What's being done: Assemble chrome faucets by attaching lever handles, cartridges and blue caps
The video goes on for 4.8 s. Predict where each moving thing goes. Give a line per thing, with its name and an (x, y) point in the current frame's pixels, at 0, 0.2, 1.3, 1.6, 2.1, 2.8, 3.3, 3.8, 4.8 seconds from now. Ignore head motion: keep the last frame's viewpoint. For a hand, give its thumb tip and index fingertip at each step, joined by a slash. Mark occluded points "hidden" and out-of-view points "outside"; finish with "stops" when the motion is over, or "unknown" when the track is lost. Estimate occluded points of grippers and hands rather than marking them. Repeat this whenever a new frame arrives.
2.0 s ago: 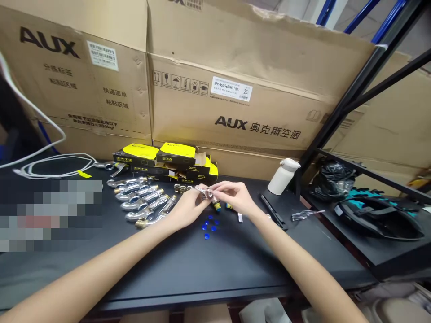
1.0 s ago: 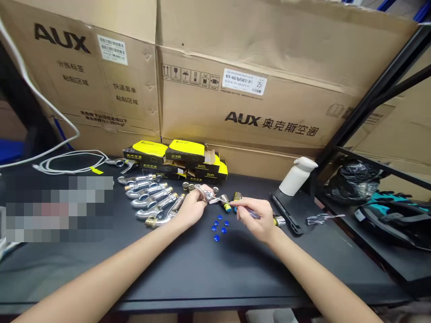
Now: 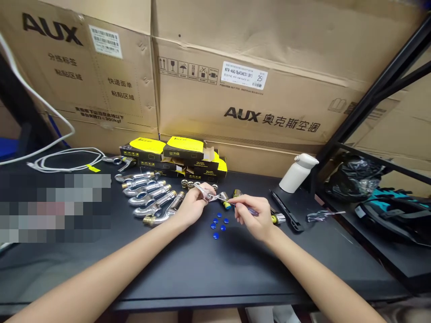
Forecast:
small screwdriver with red and blue handle: (241, 206) (241, 207) (236, 207) (236, 205) (236, 205) (233, 211) (239, 207) (234, 207) (240, 208)
left hand: (208, 201)/(215, 197) (209, 201)/(216, 197) (217, 204)/(218, 200) (218, 196)/(215, 204) (219, 195)/(213, 203) (217, 195)/(212, 199) (217, 185)/(211, 192) (214, 187)/(210, 192) (213, 186)/(213, 189)
right hand: (237, 204)/(228, 205) (237, 205)/(228, 206) (233, 206)/(227, 212) (231, 206)/(226, 213) (231, 203)/(227, 215) (227, 211)/(222, 217) (232, 206)/(231, 207) (238, 213)/(233, 209) (236, 209)/(236, 210)

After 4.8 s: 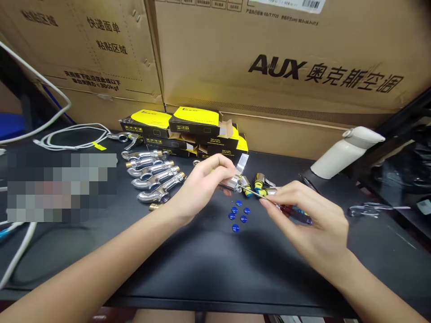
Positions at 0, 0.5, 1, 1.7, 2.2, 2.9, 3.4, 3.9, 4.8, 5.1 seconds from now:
small screwdriver with red and blue handle: (277, 205) (259, 208) (249, 219) (256, 221) (260, 210) (240, 185) (266, 173) (249, 177) (252, 186) (270, 168)
chrome lever handle: (236, 178) (211, 162) (204, 156) (211, 156) (216, 155) (205, 150) (225, 165) (237, 176) stops
yellow faucet cartridge: hidden (202, 169) (197, 163) (202, 163) (206, 163) (198, 157) (212, 171) (209, 172) (206, 174) (204, 176)
left hand: (236, 172)/(235, 177) (214, 160)/(212, 160) (206, 161)/(204, 155) (211, 156)/(213, 153) (213, 151)/(218, 162) (202, 147)/(206, 155) (224, 163)/(221, 171) unknown
right hand: (268, 204)/(270, 208) (245, 218)/(246, 220) (248, 226)/(247, 231) (257, 229)/(254, 230) (253, 221)/(250, 223) (234, 192)/(233, 190) (260, 176)/(262, 180) (239, 185)/(236, 187) (242, 186)/(243, 189) (261, 172)/(259, 174)

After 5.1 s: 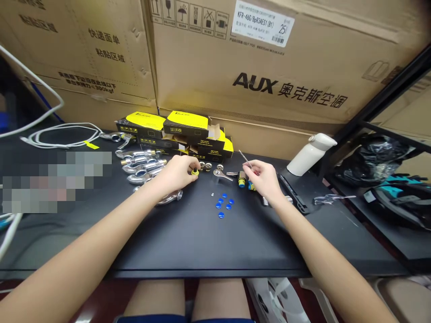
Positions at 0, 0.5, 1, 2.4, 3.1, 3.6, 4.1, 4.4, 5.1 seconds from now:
small screwdriver with red and blue handle: (249, 165) (248, 174) (239, 183) (243, 205) (249, 202) (247, 200) (246, 199) stops
chrome lever handle: (237, 174) (237, 174) (222, 171) (218, 207) (221, 195) (221, 195) (220, 194) (220, 193) (210, 179)
yellow faucet cartridge: (242, 182) (242, 182) (225, 186) (209, 197) (202, 197) (202, 197) (201, 195) (201, 194) (200, 186)
left hand: (197, 176)/(199, 172) (202, 162)/(200, 161) (236, 180)/(235, 180) (216, 198)/(228, 192) (222, 190)/(210, 209) (222, 191)/(210, 210) (221, 190)/(210, 208) (221, 189)/(210, 208) (212, 168)/(214, 189)
right hand: (242, 168)/(241, 171) (242, 186)/(241, 173) (225, 189)/(232, 170) (240, 205)/(232, 216) (246, 208)/(241, 207) (249, 206)/(246, 207) (248, 206)/(245, 205) (249, 204)/(249, 208) (238, 199)/(240, 204)

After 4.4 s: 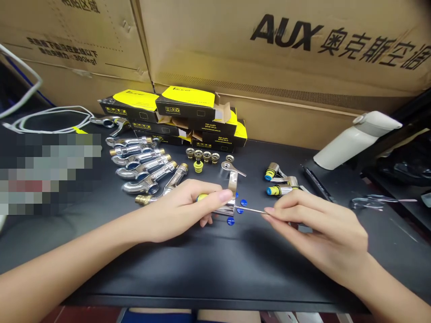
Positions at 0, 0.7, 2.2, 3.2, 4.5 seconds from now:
small screwdriver with red and blue handle: (273, 214) (267, 206) (262, 199) hidden (260, 205)
chrome lever handle: (229, 198) (216, 177) (223, 180) (188, 142) (256, 155)
yellow faucet cartridge: (203, 197) (202, 185) (204, 187) (186, 160) (204, 161)
left hand: (231, 195)/(214, 222) (218, 163)/(222, 193) (229, 187)/(215, 199) (194, 139)/(199, 156) (213, 168)/(215, 165)
right hand: (272, 217)/(275, 226) (254, 205)/(257, 212) (260, 200)/(257, 204) (214, 198)/(217, 204) (256, 163)/(254, 155)

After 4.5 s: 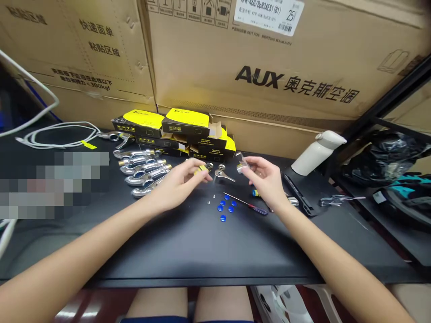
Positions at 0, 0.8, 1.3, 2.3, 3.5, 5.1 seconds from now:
small screwdriver with red and blue handle: (246, 203) (246, 203) (246, 203) (246, 203) hidden (261, 203)
chrome lever handle: (242, 164) (234, 181) (225, 178) stops
yellow faucet cartridge: (203, 169) (202, 179) (203, 178) (203, 174) stops
chrome lever handle with yellow cartridge: (258, 177) (258, 177) (258, 177) (258, 177) (216, 194) (219, 207)
left hand: (210, 174)/(210, 172) (205, 185)/(205, 179) (207, 182)/(208, 177) (205, 176)/(204, 169) (229, 202)/(227, 203) (228, 213)/(228, 196)
right hand: (241, 170)/(240, 164) (235, 188)/(235, 181) (230, 185)/(221, 177) (232, 181)/(222, 175) (227, 205)/(226, 189) (259, 210)/(257, 210)

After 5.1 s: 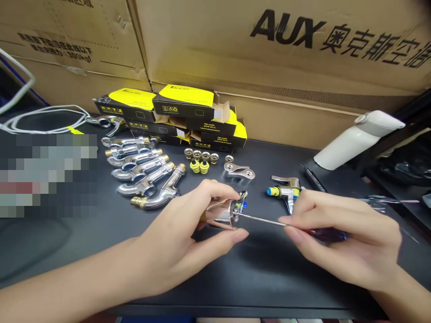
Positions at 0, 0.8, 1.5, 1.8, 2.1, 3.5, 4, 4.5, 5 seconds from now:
small screwdriver with red and blue handle: (296, 227) (278, 226) (264, 232) (258, 230) (267, 226) (274, 224) (275, 223) (275, 227) (284, 225)
chrome lever handle with yellow cartridge: (224, 213) (218, 218) (214, 216) (214, 221) (216, 222) (218, 221) (218, 219) (218, 217) (209, 199)
left hand: (238, 232)/(237, 205) (236, 235)/(242, 207) (236, 218)/(222, 230) (236, 231)/(222, 226) (242, 206)/(209, 233) (234, 197)/(212, 231) (234, 199)/(214, 232) (233, 196)/(213, 227) (218, 174)/(217, 212)
right hand: (285, 227)/(283, 231) (270, 229)/(249, 230) (263, 234)/(246, 242) (261, 238)/(247, 239) (270, 225)/(256, 212) (276, 226)/(267, 224) (276, 223)/(268, 227) (273, 225)/(265, 229) (276, 223)/(272, 226)

